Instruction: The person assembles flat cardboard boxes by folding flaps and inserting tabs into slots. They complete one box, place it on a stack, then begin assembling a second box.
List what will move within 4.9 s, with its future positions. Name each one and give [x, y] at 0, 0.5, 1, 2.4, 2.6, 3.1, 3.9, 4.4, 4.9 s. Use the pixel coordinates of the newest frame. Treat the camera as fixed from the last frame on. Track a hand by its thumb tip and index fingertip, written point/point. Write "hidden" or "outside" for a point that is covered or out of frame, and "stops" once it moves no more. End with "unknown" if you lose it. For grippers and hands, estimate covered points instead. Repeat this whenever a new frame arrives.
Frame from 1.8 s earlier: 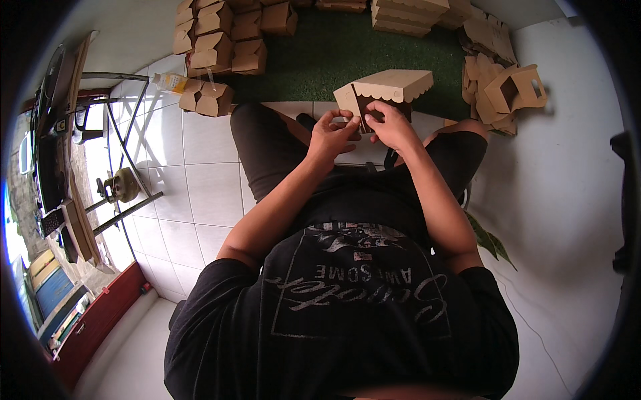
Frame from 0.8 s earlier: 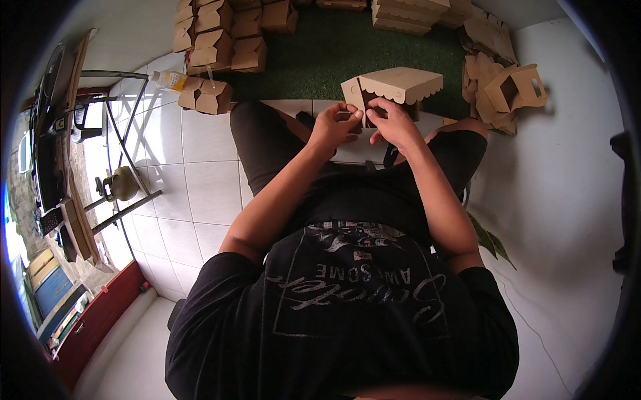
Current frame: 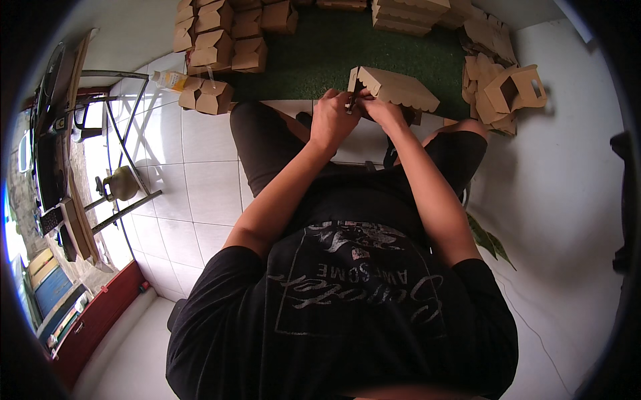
brown cardboard box with scalloped lid: [392, 94] [392, 96] [390, 98] [388, 102] [388, 102] [387, 103] stops
left hand: [355, 106]/[352, 97] [351, 107]/[349, 100] [347, 109]/[349, 99] [347, 104]/[343, 102] [347, 104]/[344, 102] [341, 102]/[343, 99] [345, 98]/[339, 98] [341, 102]/[340, 101] [343, 103]/[340, 100]

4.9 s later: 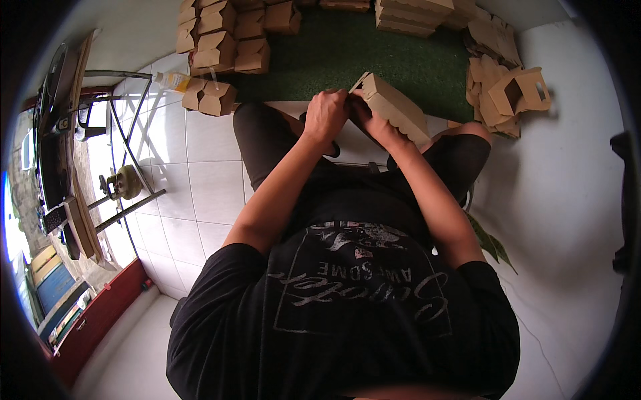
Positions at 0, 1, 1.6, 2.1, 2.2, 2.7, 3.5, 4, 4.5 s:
brown cardboard box with scalloped lid: [388, 108] [380, 93] [376, 89] [347, 87] [342, 87] [338, 82] [349, 82] [342, 80] [335, 77]
left hand: [346, 104]/[343, 102] [349, 95]/[354, 79] [349, 91]/[348, 78] [322, 74]/[323, 68] [313, 69]/[313, 61] [286, 61]/[281, 57] [322, 95]/[309, 95] [347, 62]/[342, 66] [369, 75]/[362, 68]
right hand: [354, 105]/[353, 95] [365, 98]/[360, 83] [363, 94]/[361, 79] [354, 112]/[354, 88] [367, 115]/[368, 95] [403, 116]/[406, 111] [382, 82]/[384, 78] [377, 92]/[380, 83] [376, 97]/[376, 86]

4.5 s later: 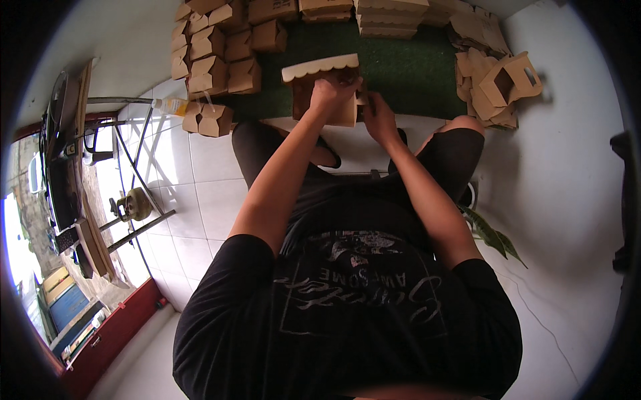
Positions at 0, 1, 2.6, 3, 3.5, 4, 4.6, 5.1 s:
brown cardboard box with scalloped lid: [324, 90] [324, 102] [323, 95] [322, 98] [321, 100] [321, 102] stops
left hand: [357, 84]/[351, 78] [351, 98]/[348, 91] [341, 107]/[341, 98] [339, 110]/[342, 98] [342, 111]/[343, 96] [345, 113]/[346, 99] [345, 111]/[344, 98] [353, 104]/[343, 93]
right hand: [366, 105]/[366, 94] [363, 96]/[365, 98] [360, 98]/[355, 102] [358, 102]/[355, 103] [356, 105]/[356, 104] [356, 104]/[357, 105] [355, 104]/[354, 105] [353, 103]/[352, 107]

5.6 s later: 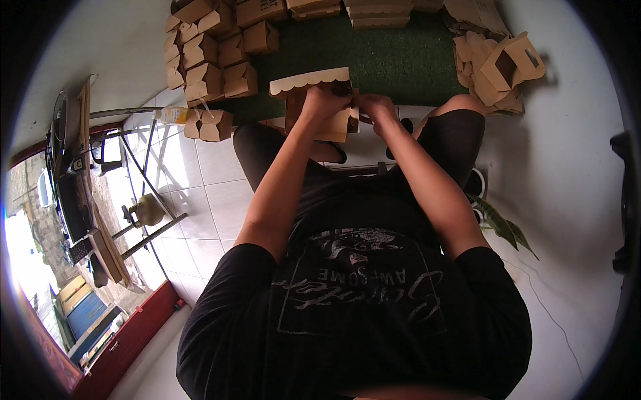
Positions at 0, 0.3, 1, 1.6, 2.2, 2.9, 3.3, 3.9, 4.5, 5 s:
right hand: [352, 93]/[352, 100] [354, 93]/[354, 97] [352, 95]/[354, 100] [356, 101]/[355, 99] [354, 99]/[354, 98] [355, 99]/[352, 96] [357, 104]/[351, 95] [355, 92]/[352, 89] [356, 92]/[354, 86] [355, 94]/[362, 89]

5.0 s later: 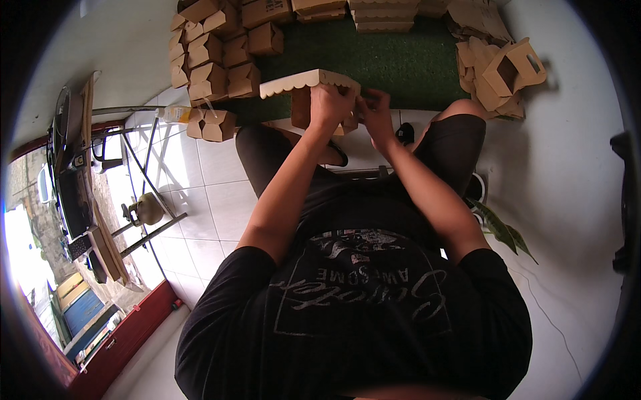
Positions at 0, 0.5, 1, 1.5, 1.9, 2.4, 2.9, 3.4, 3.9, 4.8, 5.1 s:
brown cardboard box with scalloped lid: [317, 98] [325, 86] [332, 98] [334, 99] [333, 97] [334, 99] [334, 99] [330, 101] stops
left hand: [352, 88]/[344, 88] [361, 79]/[357, 76] [351, 113]/[348, 106] [359, 109]/[354, 98] [359, 104]/[356, 96] [354, 109]/[352, 102] [353, 110]/[351, 103] [354, 107]/[351, 98] [358, 111]/[353, 102] [359, 111]/[352, 99] [360, 110]/[351, 95]
right hand: [358, 98]/[366, 92] [364, 93]/[365, 100] [363, 102]/[367, 105] [363, 106]/[367, 113] [361, 108]/[363, 112] [366, 109]/[366, 109] [368, 108]/[366, 109] [367, 111]/[365, 110] [364, 106]/[366, 110] stops

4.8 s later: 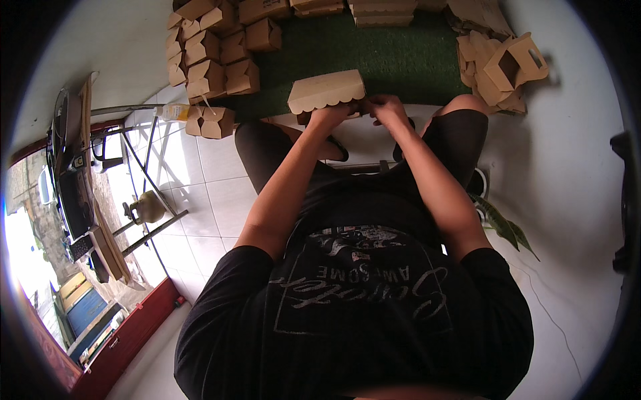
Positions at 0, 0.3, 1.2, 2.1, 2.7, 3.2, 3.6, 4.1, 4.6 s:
brown cardboard box with scalloped lid: [327, 95] [325, 96] [326, 96] [323, 90] [327, 91] [328, 88] [316, 85] [310, 87] [313, 83]
left hand: [358, 106]/[351, 94] [359, 105]/[350, 90] [361, 102]/[352, 90] [356, 98]/[353, 91] [362, 99]/[354, 93] [366, 101]/[357, 89] [344, 97]/[338, 85] [339, 100]/[330, 90] [350, 94]/[336, 82]
right hand: [360, 99]/[363, 106] [359, 101]/[363, 106] [363, 99]/[360, 103] [359, 106]/[363, 100] [363, 102]/[359, 96] [366, 102]/[361, 95] [352, 97]/[352, 91] stops

